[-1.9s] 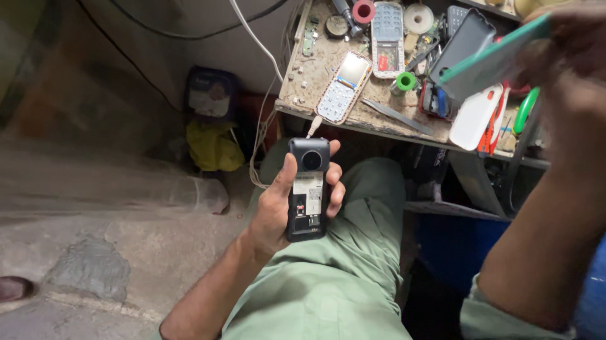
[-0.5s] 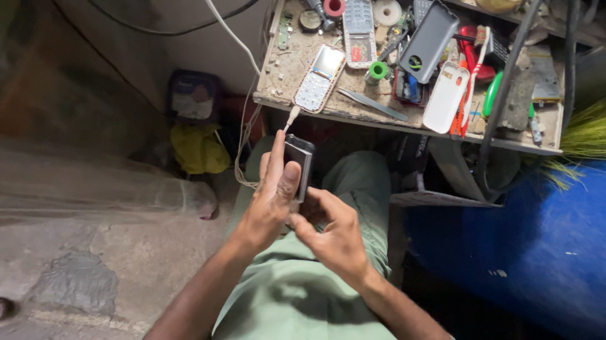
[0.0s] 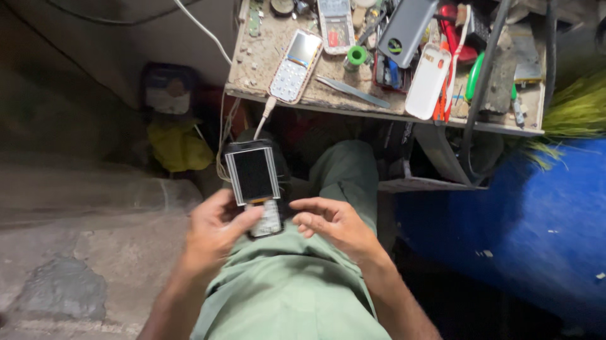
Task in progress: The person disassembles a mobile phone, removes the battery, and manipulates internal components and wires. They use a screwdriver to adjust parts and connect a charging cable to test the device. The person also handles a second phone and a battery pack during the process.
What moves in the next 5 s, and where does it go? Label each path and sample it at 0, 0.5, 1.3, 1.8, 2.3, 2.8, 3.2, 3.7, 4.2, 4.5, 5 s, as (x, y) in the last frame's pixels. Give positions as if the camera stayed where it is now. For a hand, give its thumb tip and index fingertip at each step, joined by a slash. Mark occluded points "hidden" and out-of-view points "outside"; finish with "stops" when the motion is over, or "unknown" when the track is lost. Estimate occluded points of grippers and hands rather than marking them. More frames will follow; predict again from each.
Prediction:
black keypad phone with exposed screen: (256, 187) (164, 208) (184, 214) (197, 217) (204, 216) (196, 211) (222, 229) (205, 218) (135, 170) (114, 151) (119, 148)
thin charging cable with white plug: hidden (255, 187) (259, 203) (269, 198) (256, 191) (275, 186) (265, 228) (238, 211) (208, 192) (190, 180) (158, 166)
left hand: (257, 213)/(256, 199) (177, 233)/(171, 214) (194, 238)/(192, 221) (204, 240)/(203, 223) (212, 239)/(210, 220) (212, 229)/(217, 215) (230, 242)/(230, 224) (208, 224)/(201, 207) (146, 179)/(151, 167) (121, 158)/(132, 150) (120, 154)/(131, 151)
right hand: (305, 218)/(296, 205) (301, 188)/(294, 187) (289, 196)/(289, 190) (297, 204)/(300, 199) (286, 210)/(288, 197) (293, 199)/(294, 194) (294, 237)/(292, 230) unknown

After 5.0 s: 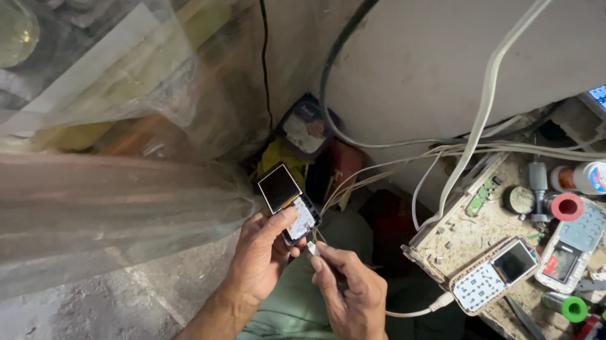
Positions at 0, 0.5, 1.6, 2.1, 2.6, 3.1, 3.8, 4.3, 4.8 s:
black keypad phone with exposed screen: (289, 203) (289, 206) (297, 259) (282, 261) (302, 259) (389, 317) (347, 276) (347, 267) (357, 253)
thin charging cable with white plug: (312, 249) (312, 251) (334, 337) outside outside outside outside outside (345, 315)
left hand: (287, 212)/(294, 210) (287, 216)/(294, 212) (306, 277)/(311, 264) (297, 282)/(300, 268) (313, 284)/(313, 264) outside/(389, 327) (354, 310)/(359, 294) (355, 298)/(358, 281) (366, 283)/(369, 269)
right hand: (316, 261)/(321, 246) (314, 261)/(323, 247) (335, 336)/outside outside outside outside/(388, 334) outside/(349, 329) (348, 324)/(343, 314) (356, 308)/(349, 299)

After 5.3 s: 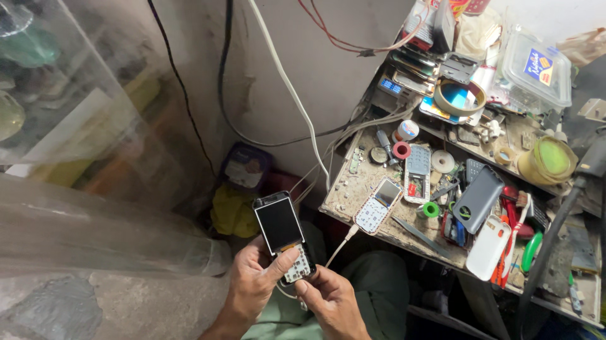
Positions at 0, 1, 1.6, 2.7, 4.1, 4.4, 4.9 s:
black keypad phone with exposed screen: (284, 238) (284, 242) (279, 240) (252, 244) (268, 245) stops
off-white charging cable with beige plug: (338, 249) (338, 249) (338, 249) (338, 249) (372, 265) stops
thin charging cable with white plug: (292, 297) (281, 295) (281, 294) (301, 272) stops
left hand: (294, 253)/(296, 244) (293, 258)/(296, 247) (291, 258)/(292, 246) (262, 261)/(264, 249) (276, 264)/(277, 254) stops
right hand: (300, 285)/(296, 281) (298, 292)/(292, 288) (298, 291)/(295, 293) (365, 269)/(370, 263) (370, 233)/(378, 239) stops

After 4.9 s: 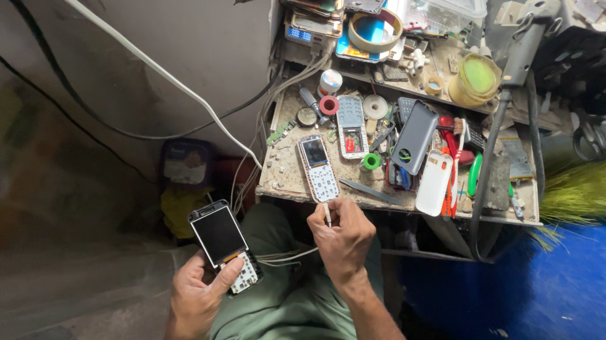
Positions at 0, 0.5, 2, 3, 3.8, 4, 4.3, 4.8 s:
black keypad phone with exposed screen: (225, 246) (227, 249) (227, 263) (228, 261) (230, 261) (230, 263) (233, 259) (243, 247)
off-white charging cable with beige plug: (312, 250) (312, 251) (312, 259) (314, 265) (313, 264) (313, 263) (316, 266) (292, 297)
left hand: (237, 264)/(238, 252) (238, 266)/(238, 253) (238, 278)/(238, 266) (240, 277)/(240, 263) (242, 278)/(242, 264) (242, 278)/(243, 265) (243, 276)/(244, 262) (251, 252)/(254, 243)
right hand: (321, 204)/(330, 209) (324, 205)/(333, 209) (330, 206)/(336, 210) (328, 208)/(336, 212) (320, 208)/(330, 213) (325, 209)/(333, 212) (326, 217)/(332, 221) (307, 284)/(295, 270)

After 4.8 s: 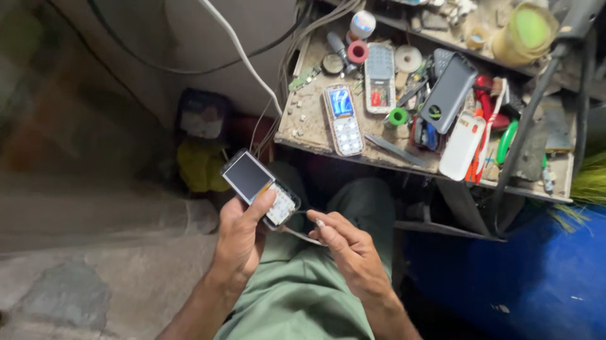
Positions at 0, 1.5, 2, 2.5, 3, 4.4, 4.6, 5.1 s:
black keypad phone with exposed screen: (260, 189) (252, 185) (257, 182) (284, 189) (294, 192) (312, 191) stops
off-white charging cable with beige plug: (308, 239) (293, 223) (308, 236) (308, 259) (310, 262) (316, 266) stops
left hand: (268, 194)/(271, 187) (270, 195)/(263, 183) (276, 195)/(269, 178) (295, 208)/(294, 191) (303, 209)/(302, 190) (314, 213)/(320, 203) stops
right hand: (322, 231)/(311, 218) (290, 229)/(296, 218) (291, 232)/(306, 211) (333, 221)/(330, 209) (336, 217)/(329, 209) (331, 223)/(323, 215) stops

